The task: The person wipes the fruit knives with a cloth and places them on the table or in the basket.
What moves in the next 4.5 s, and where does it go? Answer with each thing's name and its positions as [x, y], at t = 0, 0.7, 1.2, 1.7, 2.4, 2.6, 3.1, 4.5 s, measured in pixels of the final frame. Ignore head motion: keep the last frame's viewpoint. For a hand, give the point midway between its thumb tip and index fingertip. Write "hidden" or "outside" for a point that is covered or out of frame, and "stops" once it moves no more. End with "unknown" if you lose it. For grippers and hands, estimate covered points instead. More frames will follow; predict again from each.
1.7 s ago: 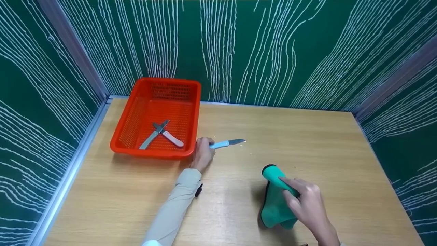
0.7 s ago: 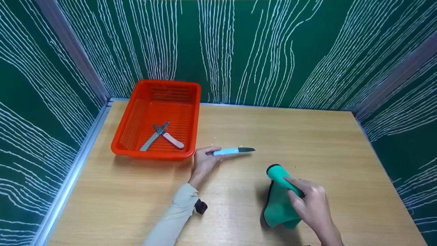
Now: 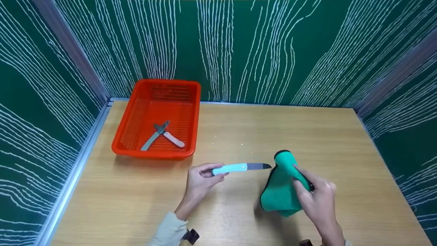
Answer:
fruit knife with light blue handle: [242, 167] [246, 180] [244, 184] [238, 182] [241, 181] [242, 181] [244, 184] [243, 181]
green cloth with black trim: [283, 184] [269, 184] [267, 186] [271, 195] [275, 189] [268, 190] [269, 186] [265, 192]
left hand: [233, 168] [238, 184] [233, 188] [226, 185] [229, 186] stops
right hand: [304, 170] [272, 180] [269, 184] [281, 181] [293, 174] [284, 177] [265, 185] [281, 179]

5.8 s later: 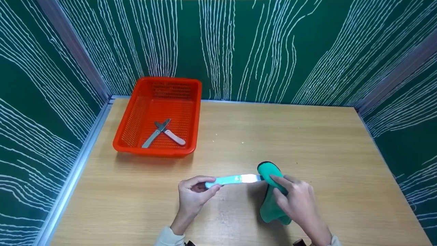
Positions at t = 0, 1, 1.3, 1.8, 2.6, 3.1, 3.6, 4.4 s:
green cloth with black trim: [272, 193] [264, 184] [263, 184] [271, 198] [275, 200] [276, 188] [262, 183] [267, 196]
right hand: [282, 179] [265, 185] [264, 187] [281, 184] [288, 185] [293, 175] [259, 184] [277, 184]

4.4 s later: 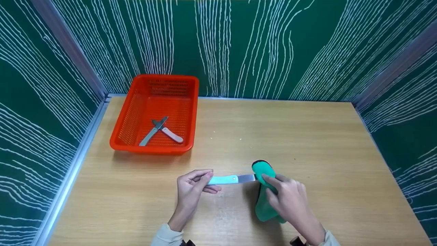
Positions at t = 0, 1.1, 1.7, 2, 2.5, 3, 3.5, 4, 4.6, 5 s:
fruit knife with light blue handle: [233, 179] [236, 178] [234, 179] [232, 178] [223, 172] [225, 173] [230, 175] [229, 175] [224, 176] [225, 175]
green cloth with black trim: [266, 191] [260, 187] [258, 181] [261, 188] [269, 191] [273, 183] [255, 176] [254, 173] [257, 185] [267, 185]
left hand: [222, 172] [224, 170] [223, 171] [219, 170] [212, 166] [214, 167] [220, 168] [218, 168] [213, 168] [213, 168]
right hand: [275, 179] [271, 178] [259, 183] [269, 179] [282, 177] [288, 171] [255, 177] [251, 178] [268, 173] [282, 169]

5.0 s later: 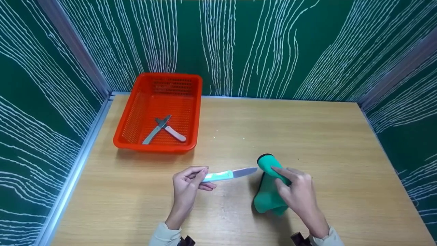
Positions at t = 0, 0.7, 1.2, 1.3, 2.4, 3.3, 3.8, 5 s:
fruit knife with light blue handle: [227, 175] [235, 175] [233, 177] [233, 177] [205, 150] [169, 116] [163, 110] [166, 130]
green cloth with black trim: [270, 185] [258, 180] [258, 175] [257, 176] [272, 192] [305, 190] [337, 191] [324, 188]
left hand: [216, 168] [223, 168] [221, 168] [220, 169] [200, 158] [174, 122] [170, 116] [175, 133]
right hand: [285, 170] [263, 177] [255, 181] [257, 180] [286, 176] [321, 172] [352, 170] [312, 186]

